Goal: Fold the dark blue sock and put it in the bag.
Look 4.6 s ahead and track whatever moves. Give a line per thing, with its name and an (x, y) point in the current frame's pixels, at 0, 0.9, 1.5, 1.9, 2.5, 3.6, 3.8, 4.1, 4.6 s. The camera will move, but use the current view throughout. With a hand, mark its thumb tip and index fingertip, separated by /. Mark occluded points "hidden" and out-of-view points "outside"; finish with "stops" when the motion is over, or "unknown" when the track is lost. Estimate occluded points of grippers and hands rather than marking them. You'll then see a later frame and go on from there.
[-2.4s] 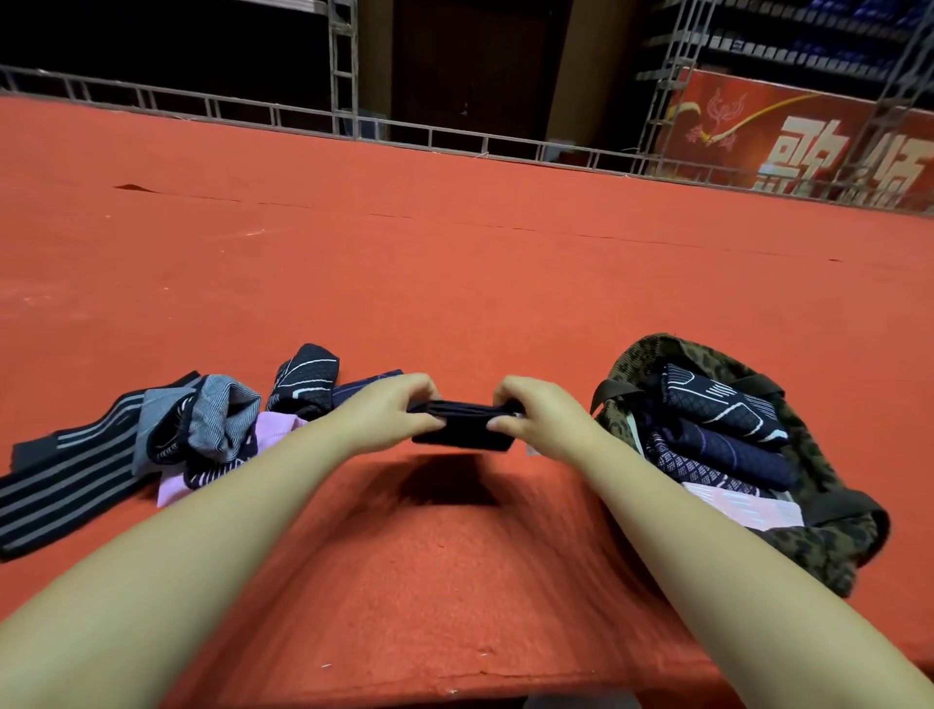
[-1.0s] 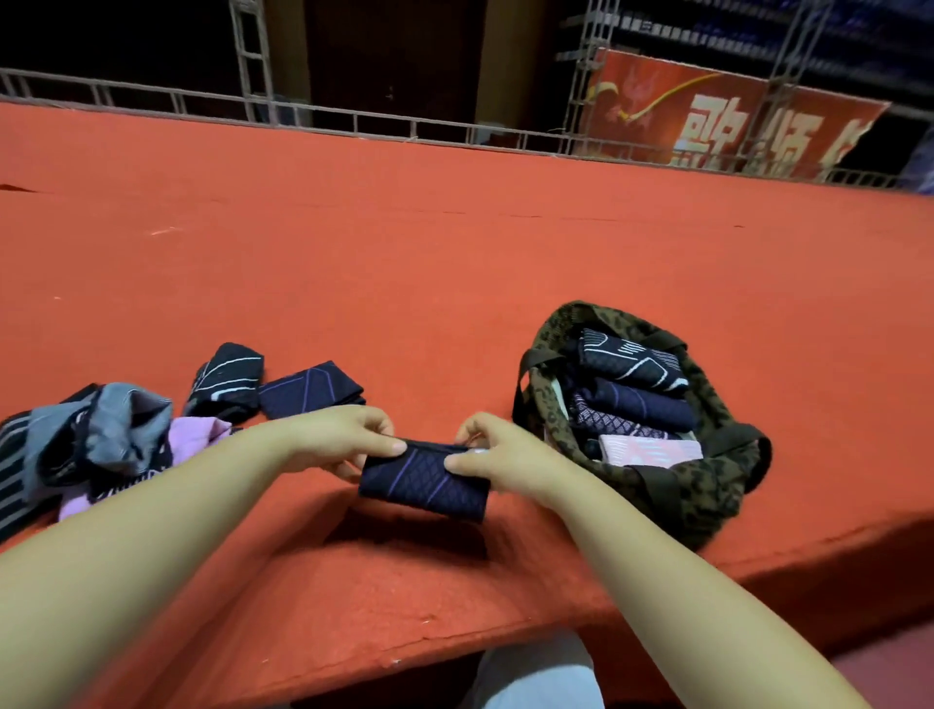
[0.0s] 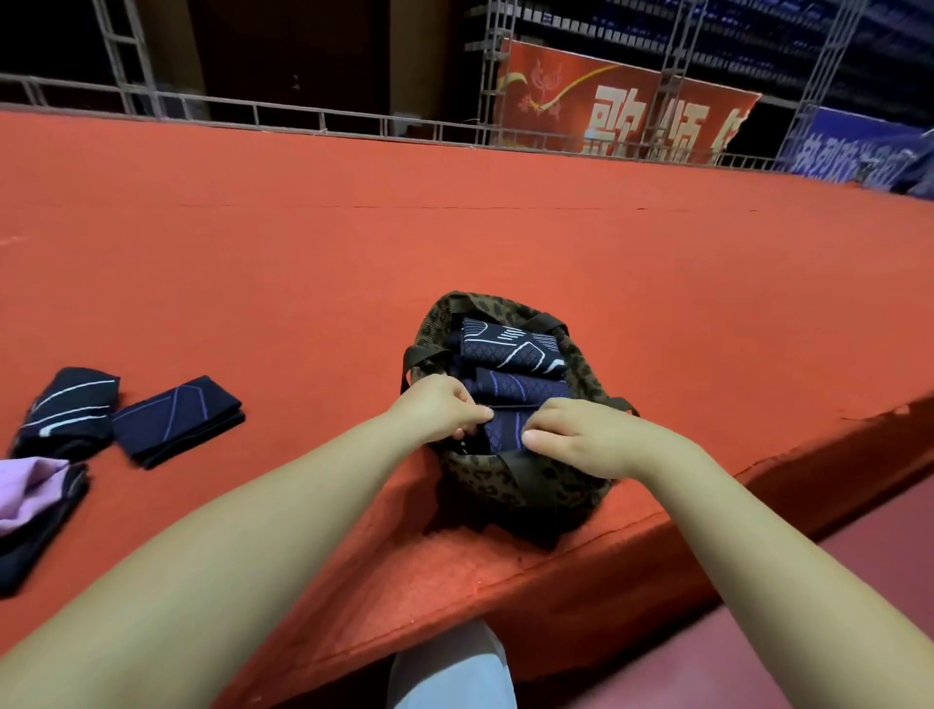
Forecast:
dark blue sock with purple lines: (177, 420) (188, 416) (218, 396) (210, 270) (251, 554) (263, 528) (267, 525) (260, 520) (266, 549)
left hand: (493, 411)/(474, 422) (165, 433)/(144, 427) (188, 329)/(193, 313) (132, 221)/(138, 228) (191, 542)/(164, 551) (237, 531)/(242, 478) (220, 581)/(253, 504) (209, 560)/(249, 523) (217, 555)/(201, 519)
right hand: (524, 435)/(531, 449) (265, 474)/(294, 493) (250, 369)/(257, 348) (246, 253)/(243, 250) (255, 537)/(265, 535) (263, 525)/(269, 481) (281, 520)/(276, 486) (268, 590)/(271, 513) (295, 508)/(306, 502)

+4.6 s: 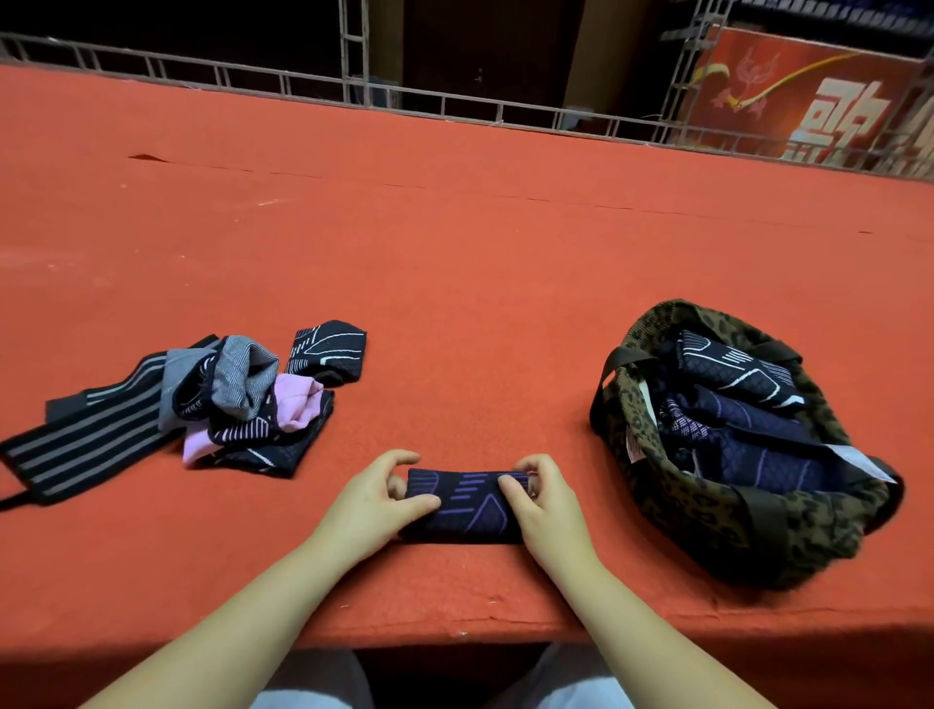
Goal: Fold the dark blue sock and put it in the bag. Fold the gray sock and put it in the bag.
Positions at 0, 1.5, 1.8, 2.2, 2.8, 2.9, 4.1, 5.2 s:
dark blue sock with purple lines: (464, 504) (777, 416) (757, 423) (726, 410) (758, 422) (758, 422) (758, 422) hidden
black patterned sock with gray lining: (219, 380) (219, 380) (219, 380) (219, 380) (219, 380) (219, 380) (437, 502) (446, 396)
left hand: (435, 497)/(426, 462) (748, 389)/(739, 373) (710, 409)/(720, 398) (659, 405)/(646, 394) (320, 451)/(325, 451) (287, 436)/(286, 441) (426, 505)/(423, 482) (428, 389)/(411, 375)
right hand: (499, 477)/(510, 474) (801, 390)/(831, 386) (773, 401)/(791, 359) (735, 396)/(746, 357) (415, 477)/(425, 449) (416, 477)/(424, 449) (466, 450)/(451, 437) (479, 364)/(475, 371)

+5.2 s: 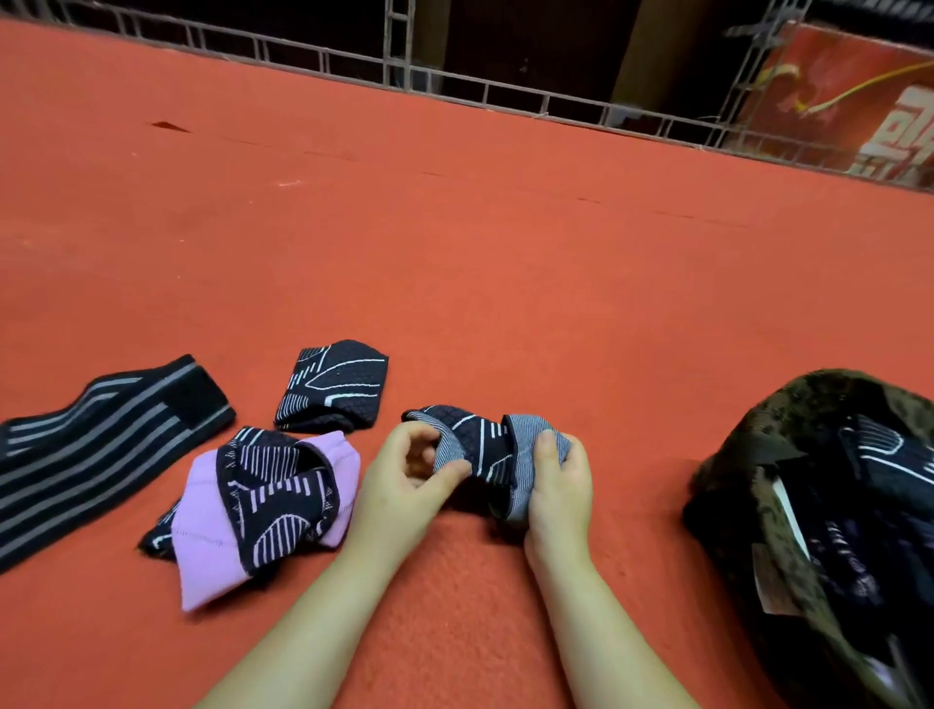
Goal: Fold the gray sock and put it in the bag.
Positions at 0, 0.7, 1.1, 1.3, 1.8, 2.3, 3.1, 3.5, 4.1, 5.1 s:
black patterned sock with gray lining: (486, 456) (484, 451) (455, 454) (444, 465) (472, 474) (496, 458) (467, 456) (452, 492) (486, 474) (457, 485)
left hand: (470, 469)/(446, 443) (447, 454)/(435, 425) (450, 446)/(453, 429) (418, 433)/(431, 414) (432, 426)/(422, 442) (459, 463)/(460, 425) (426, 431)/(414, 437) (428, 435)/(417, 439) (489, 483)/(496, 451) (385, 401)/(405, 428)
right hand: (539, 427)/(534, 437) (551, 429)/(553, 438) (456, 472)/(463, 424) (455, 480)/(470, 495) (496, 433)/(478, 457) (524, 428)/(504, 414) (519, 429)/(559, 436) (455, 492)/(495, 504) (534, 426)/(466, 454) (483, 479)/(452, 475)

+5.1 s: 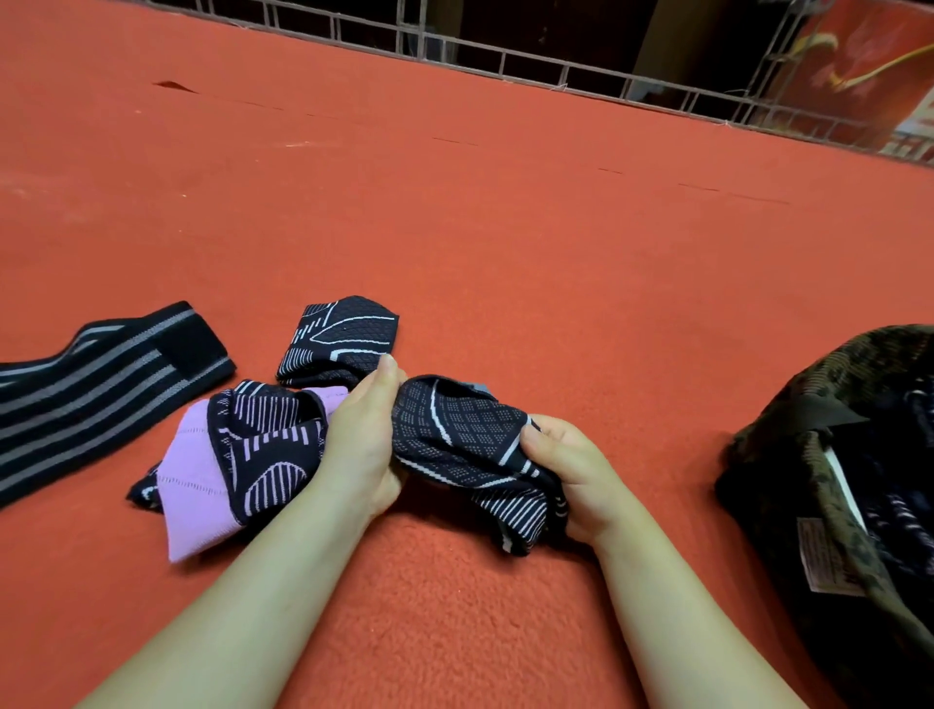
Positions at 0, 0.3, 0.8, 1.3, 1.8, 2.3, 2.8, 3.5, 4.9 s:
black patterned sock with gray lining: (470, 453) (483, 478) (477, 474) (479, 458) (508, 425) (519, 444) (502, 438) (443, 565) (482, 607)
left hand: (395, 353)/(416, 382) (472, 433)/(480, 376) (444, 384)/(429, 387) (396, 373)/(409, 371) (501, 430)/(474, 407) (443, 383)/(436, 388) (424, 378)/(438, 378) (416, 357)/(421, 398) (409, 579)/(398, 551)
right hand: (504, 435)/(468, 433) (499, 453)/(467, 438) (499, 449)/(473, 456) (521, 415)/(479, 410) (555, 373)/(510, 378) (565, 384)/(532, 386) (554, 389)/(525, 387) (523, 413)/(496, 380) (556, 609)/(566, 587)

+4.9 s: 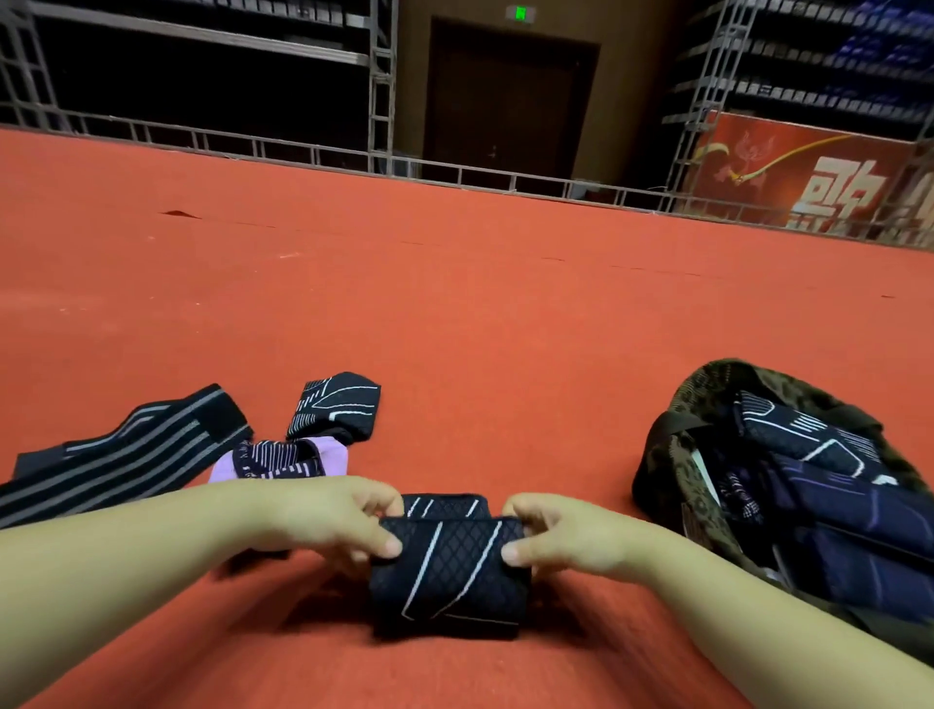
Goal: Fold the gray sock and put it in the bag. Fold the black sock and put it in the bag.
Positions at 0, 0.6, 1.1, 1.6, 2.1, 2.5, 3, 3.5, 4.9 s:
black patterned sock with gray lining: (450, 570) (447, 542) (441, 549) (444, 573) (463, 552) (699, 501) (804, 478) (816, 472) hidden
black patterned sock with lilac lining: (280, 462) (280, 462) (280, 462) (280, 462) (280, 462) (280, 462) (280, 462) (280, 462) (371, 495)
left hand: (397, 560)/(389, 539) (418, 574)/(441, 497) (422, 565)/(450, 552) (418, 540)/(393, 540) (446, 546)/(417, 535) (661, 466)/(643, 465) (807, 462)/(753, 435) (762, 422)/(707, 407) (372, 447)/(370, 427)
right hand: (500, 563)/(505, 546) (480, 513)/(490, 484) (487, 563)/(482, 562) (478, 527)/(488, 527) (490, 540)/(512, 548) (745, 464)/(803, 402) (852, 454)/(888, 436) (875, 425)/(915, 390) (464, 440)/(454, 432)

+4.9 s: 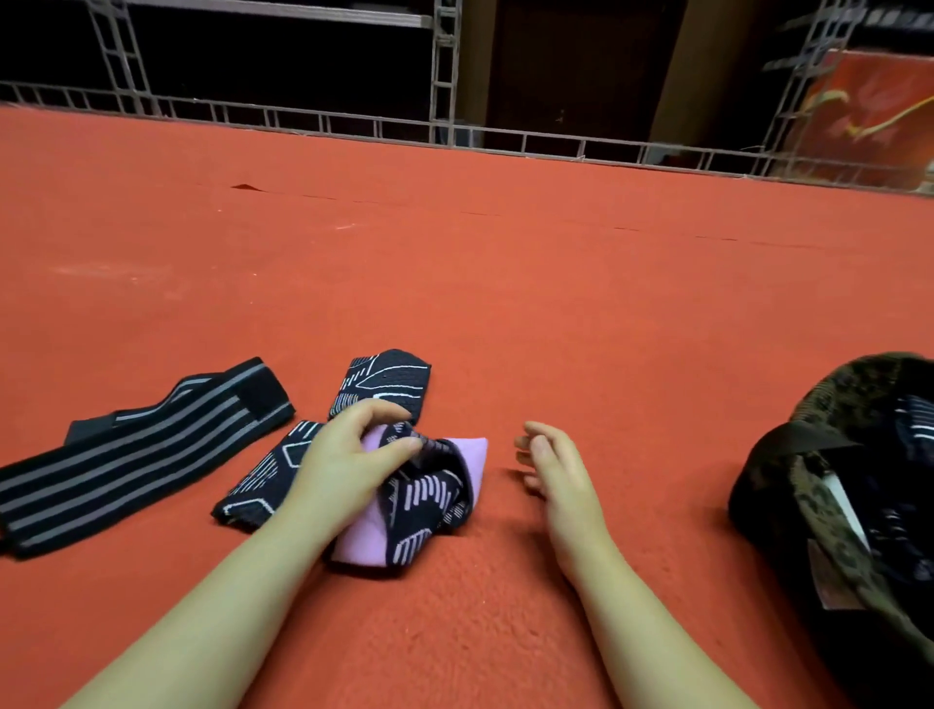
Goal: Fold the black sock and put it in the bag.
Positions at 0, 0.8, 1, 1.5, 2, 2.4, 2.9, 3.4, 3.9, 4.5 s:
black patterned sock with lilac lining: (413, 494) (493, 545) (507, 554) (503, 502) (519, 475) (512, 488) (517, 491) (534, 482) (508, 481) (516, 458)
left hand: (415, 439)/(413, 416) (494, 456)/(517, 442) (502, 472)/(520, 465) (448, 397)/(439, 417) (486, 443)/(488, 453) (482, 436)/(475, 448) (448, 409)/(455, 412) (478, 436)/(488, 440) (415, 388)/(436, 390) (541, 520)/(531, 444)
right hand: (524, 439)/(512, 426) (514, 470)/(520, 487) (517, 473)/(526, 490) (537, 451)/(547, 471) (552, 419)/(544, 446) (539, 426)/(518, 445) (566, 426)/(548, 444) (584, 416)/(525, 420) (563, 429)/(542, 448) (522, 435)/(508, 438)

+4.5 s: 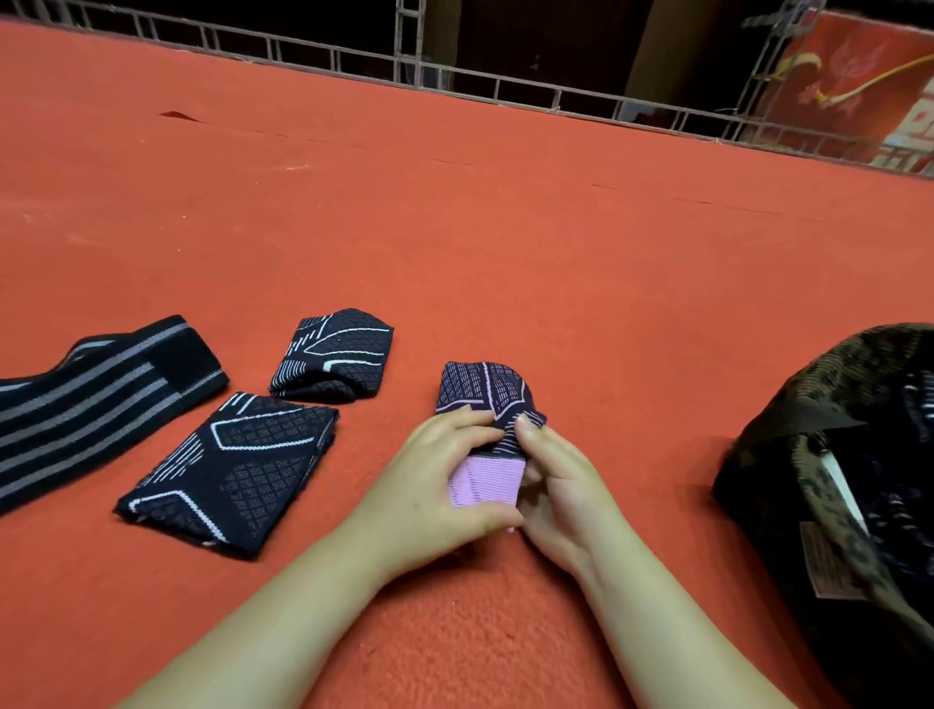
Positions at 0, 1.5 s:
black patterned sock with lilac lining: (489, 434) (502, 451)
left hand: (522, 515)/(510, 425) (444, 417)/(421, 410)
right hand: (500, 415)/(482, 416) (504, 422)/(533, 458)

